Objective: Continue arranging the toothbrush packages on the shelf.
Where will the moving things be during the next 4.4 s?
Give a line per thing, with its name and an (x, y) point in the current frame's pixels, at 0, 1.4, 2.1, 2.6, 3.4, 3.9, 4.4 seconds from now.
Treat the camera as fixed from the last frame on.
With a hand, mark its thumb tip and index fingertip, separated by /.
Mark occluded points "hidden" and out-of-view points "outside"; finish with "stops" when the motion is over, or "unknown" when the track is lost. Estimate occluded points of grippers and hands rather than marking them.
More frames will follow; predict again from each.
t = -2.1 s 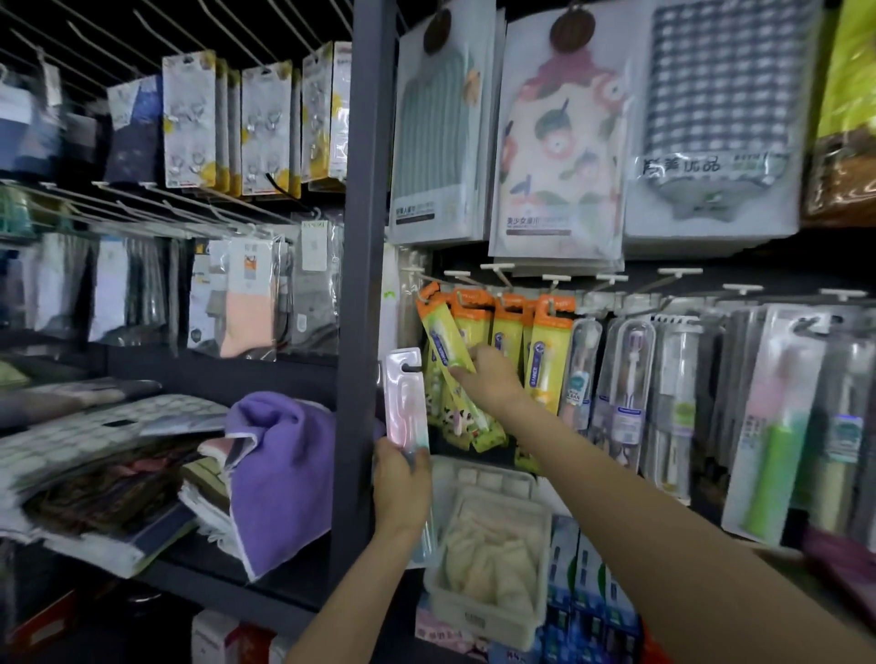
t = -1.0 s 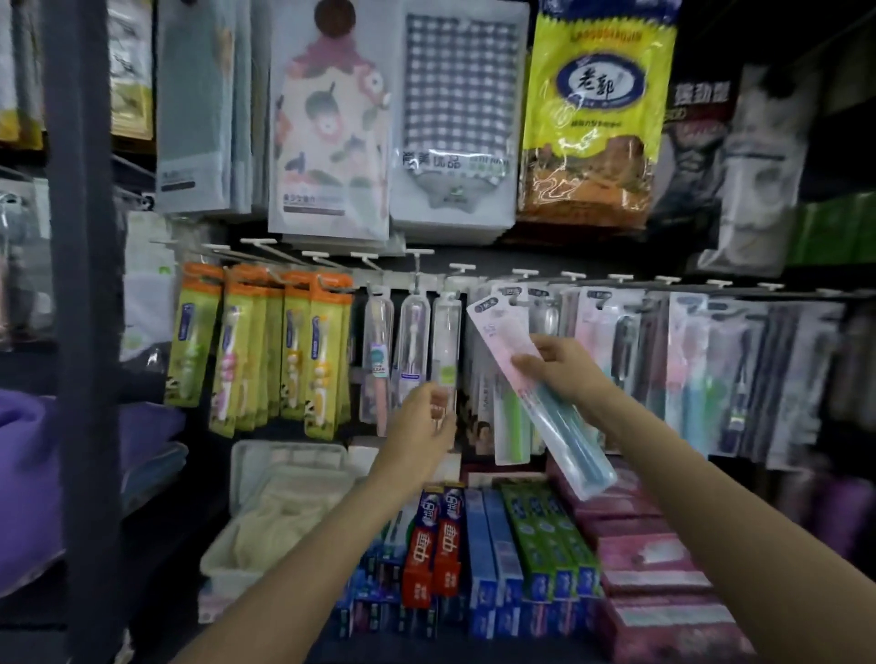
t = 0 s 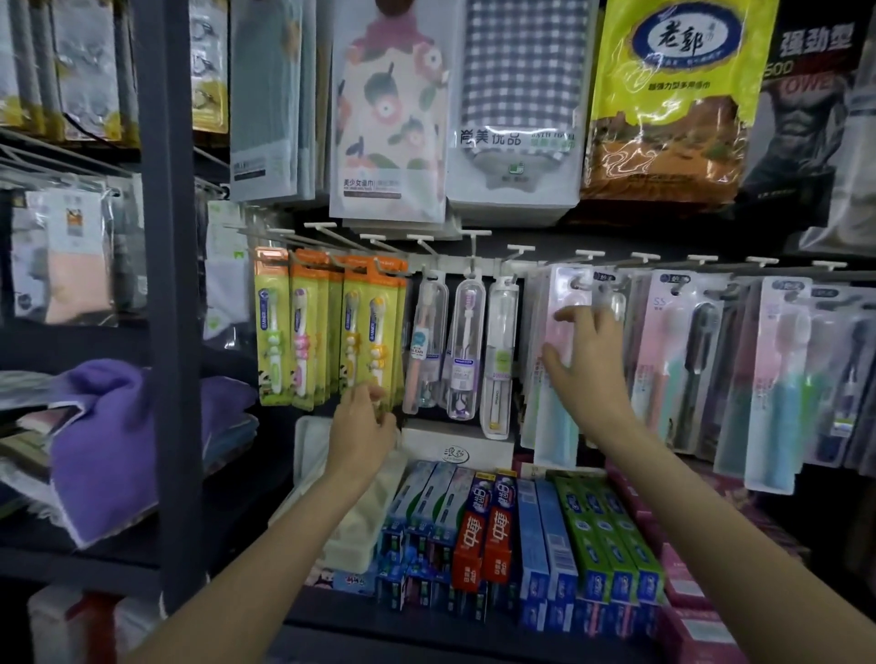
yellow package with pink toothbrush: (307, 331) (299, 320) (287, 331) (259, 315) (265, 324) (270, 331) (359, 375)
yellow package with orange toothbrush: (353, 335) (353, 335) (353, 335) (320, 348) (303, 323) stops
yellow package with orange toothbrush: (382, 335) (333, 309) (326, 314) stops
left hand: (383, 409)/(381, 393) (314, 354)/(298, 340) (296, 357)/(288, 347) (269, 355)/(262, 344) (277, 359)/(274, 345) (293, 366)/(294, 343) (303, 370)/(302, 341)
right hand: (549, 343)/(557, 314) (365, 328)/(381, 299) (314, 364)/(326, 357) (348, 381)/(334, 330) (339, 356)/(349, 332) (283, 329)/(295, 323) (365, 368)/(369, 352)

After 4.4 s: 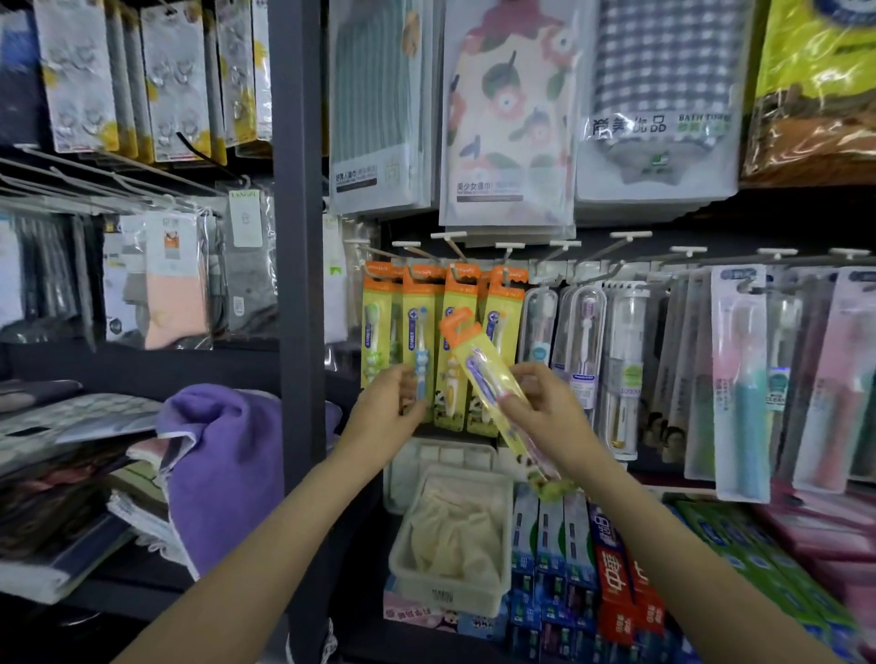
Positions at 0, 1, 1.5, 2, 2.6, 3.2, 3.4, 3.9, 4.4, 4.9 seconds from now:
yellow package with green toothbrush, pale blue back: hidden hidden hidden (495, 516) (495, 516) (495, 516) (492, 513) (530, 511) (501, 406) (454, 408)
yellow package with orange toothbrush: (453, 359) (461, 342) (426, 337) (433, 338) (426, 332) (427, 343) (431, 344) (438, 356) (451, 352) (451, 352)
yellow package with orange toothbrush: (501, 329) (528, 341) (501, 357) (513, 351) (481, 337) (503, 344) stops
left hand: (423, 396)/(415, 363) (466, 353)/(421, 318) (429, 349)/(404, 323) (440, 350)/(407, 325) (435, 351)/(404, 322) (442, 361)/(406, 319) (445, 391)/(408, 347) (457, 438)/(404, 387) (473, 447)/(474, 444) (460, 423)/(467, 413)
right hand: (496, 393)/(497, 374) (536, 386)/(521, 362) (515, 376)/(500, 358) (523, 368)/(510, 356) (485, 349)/(477, 331) (503, 430)/(494, 419) (469, 512)/(504, 484) (525, 517)/(523, 501) (570, 365)/(530, 404) (436, 403)/(448, 406)

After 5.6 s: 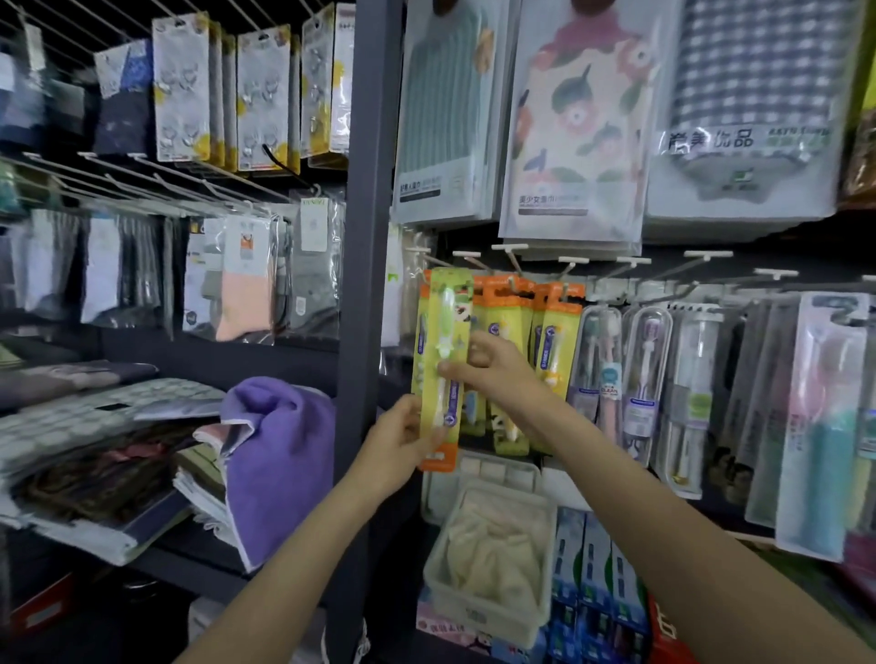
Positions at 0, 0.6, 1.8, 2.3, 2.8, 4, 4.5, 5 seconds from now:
yellow package with green toothbrush, pale blue back: (445, 370) (530, 405) (413, 338) (431, 348) (431, 341) (434, 352) stops
yellow package with orange toothbrush: (506, 359) (506, 359) (506, 359) (506, 359) (506, 359) (494, 361) (482, 364) (481, 362)
yellow package with orange toothbrush: (554, 359) (554, 359) (554, 359) (554, 359) (554, 359) (622, 337) (603, 386) (542, 371)
left hand: (447, 430)/(446, 415) (474, 389)/(523, 348) (446, 353)/(402, 311) (448, 345)/(410, 319) (467, 357)/(450, 338) (495, 407)/(482, 405) (474, 410)/(466, 398) (470, 408)/(451, 367)
right hand: (434, 366)/(439, 358) (541, 432)/(529, 397) (514, 359)/(521, 330) (509, 369)/(530, 340) (590, 392)/(605, 372) (644, 356)/(638, 326) (613, 398)/(603, 367) (533, 382)/(549, 363)

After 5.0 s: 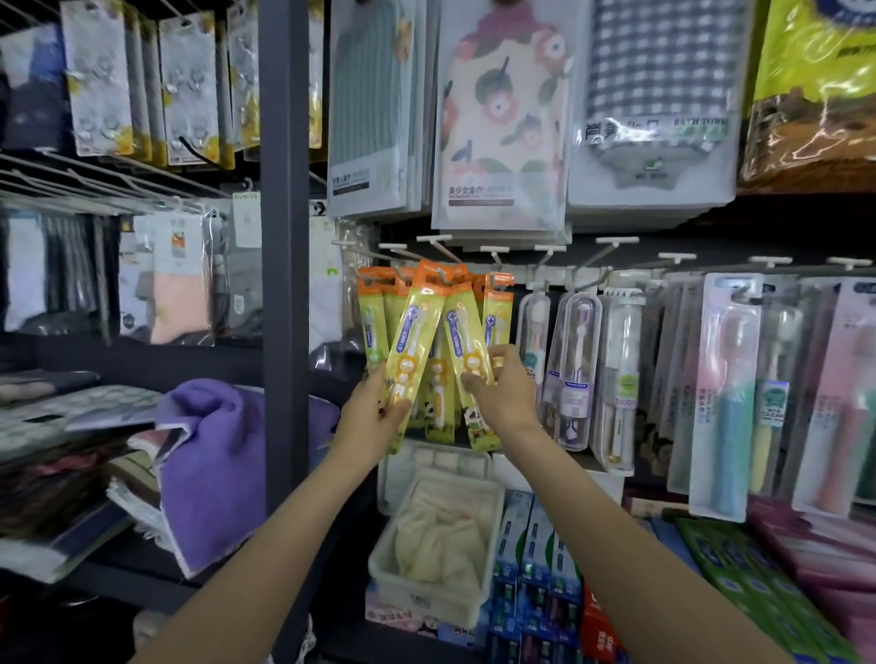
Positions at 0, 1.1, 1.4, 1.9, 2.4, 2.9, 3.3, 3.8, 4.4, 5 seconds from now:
yellow package with orange toothbrush: (411, 353) (420, 359) (420, 357) (424, 354) (423, 357) (433, 369) hidden hidden hidden hidden
yellow package with orange toothbrush: (497, 335) (490, 354) (517, 341) (518, 381) (476, 357) (466, 359) (432, 352) (438, 349) (441, 351) (444, 339)
yellow package with green toothbrush: hidden hidden (473, 374) (473, 374) (473, 374) (473, 374) (486, 352) (533, 338) (551, 377) (383, 350)
left hand: (406, 399)/(389, 359) (421, 401)/(401, 380) (420, 399)/(396, 375) (427, 400)/(405, 401) (428, 396)/(401, 373) (444, 413)/(418, 383) (442, 398)/(399, 362) (441, 397)/(421, 390) (448, 432)/(425, 411) (340, 418)/(335, 374)
right hand: (467, 370)/(484, 351) (485, 373)/(512, 364) (529, 362)/(536, 338) (534, 395)/(524, 368) (475, 359)/(469, 343) (459, 375)/(465, 378) (487, 366)/(514, 347) (557, 358)/(554, 334) (576, 396)/(561, 362) (396, 355)/(400, 329)

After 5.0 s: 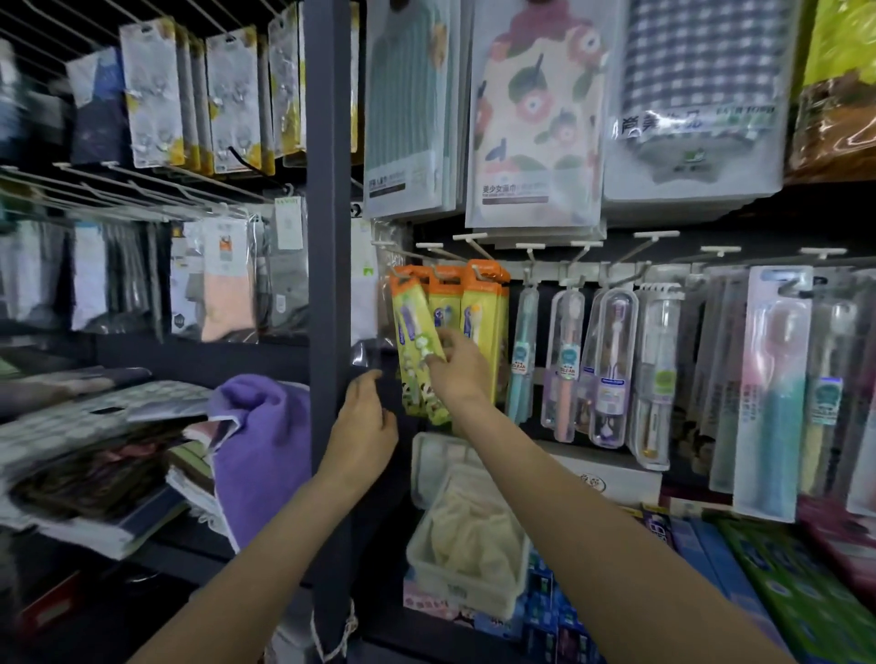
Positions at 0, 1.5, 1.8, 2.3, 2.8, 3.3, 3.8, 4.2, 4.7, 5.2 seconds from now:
yellow package with orange toothbrush: (479, 335) (485, 345) (487, 344) (484, 349) (470, 342) (467, 338) (461, 339) (460, 334) (450, 329) (450, 329)
yellow package with green toothbrush: (422, 346) (410, 333) (412, 336) (411, 338) (419, 329) stops
left hand: (380, 412)/(375, 370) (435, 298)/(408, 273) (430, 288)/(414, 266) (420, 308)/(410, 271) (483, 370)/(461, 344) (467, 377)/(450, 366) (461, 379)/(438, 356) (456, 379)/(430, 349) (432, 376)/(408, 328) (432, 371)/(409, 323)
right hand: (433, 352)/(436, 326) (476, 350)/(505, 326) (479, 351)/(504, 329) (477, 352)/(499, 336) (470, 422)/(468, 385) (513, 393)/(536, 374) (548, 399)/(556, 385) (516, 402)/(529, 385) (454, 423)/(460, 369) (490, 432)/(480, 392)

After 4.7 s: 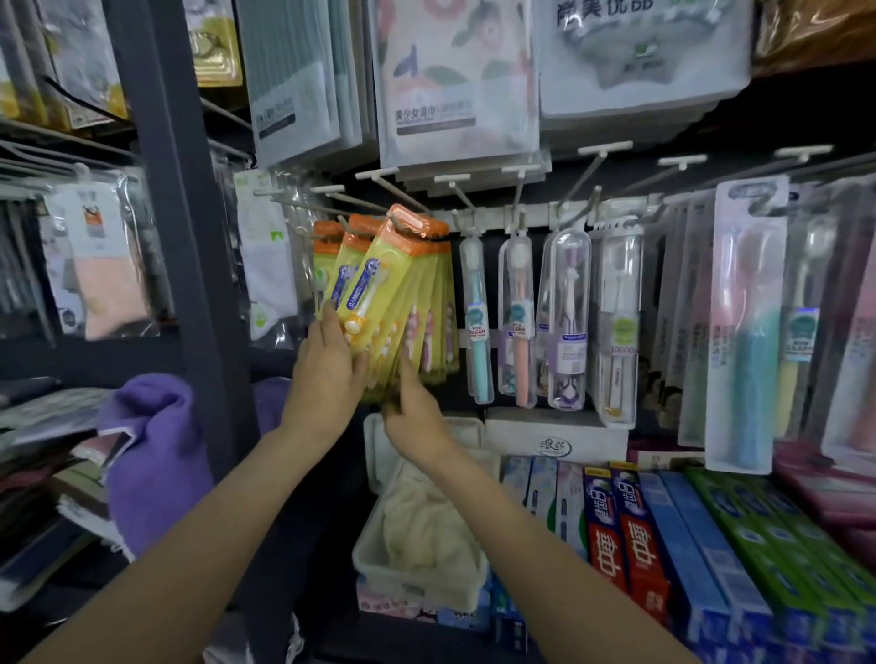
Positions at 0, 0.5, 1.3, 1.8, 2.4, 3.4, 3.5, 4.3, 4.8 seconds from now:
yellow package with orange toothbrush: (372, 294) (370, 295) (406, 316) (406, 316) (406, 316) (406, 316) (406, 316) hidden hidden
yellow package with green toothbrush: (324, 281) (324, 281) (333, 303) (337, 304) (337, 304) (337, 304) (337, 304) (321, 311) (335, 295)
yellow toothbrush package, pale blue back: hidden hidden (414, 384) (429, 639) (391, 582) (435, 322) (445, 316) (421, 309) (414, 314)
yellow package with blue toothbrush: (344, 283) (356, 296) (371, 312) (371, 312) (371, 312) (371, 312) (371, 312) (359, 301) (359, 303)
left hand: (361, 353)/(325, 299) (359, 348)/(325, 293) (360, 346)/(346, 315) (384, 487)/(388, 471) (387, 530)/(406, 507) (350, 318)/(346, 308) (354, 318)/(342, 309) (376, 328)/(336, 287) (373, 346)/(339, 294)
right hand: (393, 405)/(395, 341) (435, 410)/(423, 365) (440, 344)/(426, 315) (425, 547)/(421, 520) (440, 531)/(421, 516) (423, 309)/(434, 267) (437, 303)/(449, 262) (459, 334)/(417, 303) (471, 345)/(405, 299)

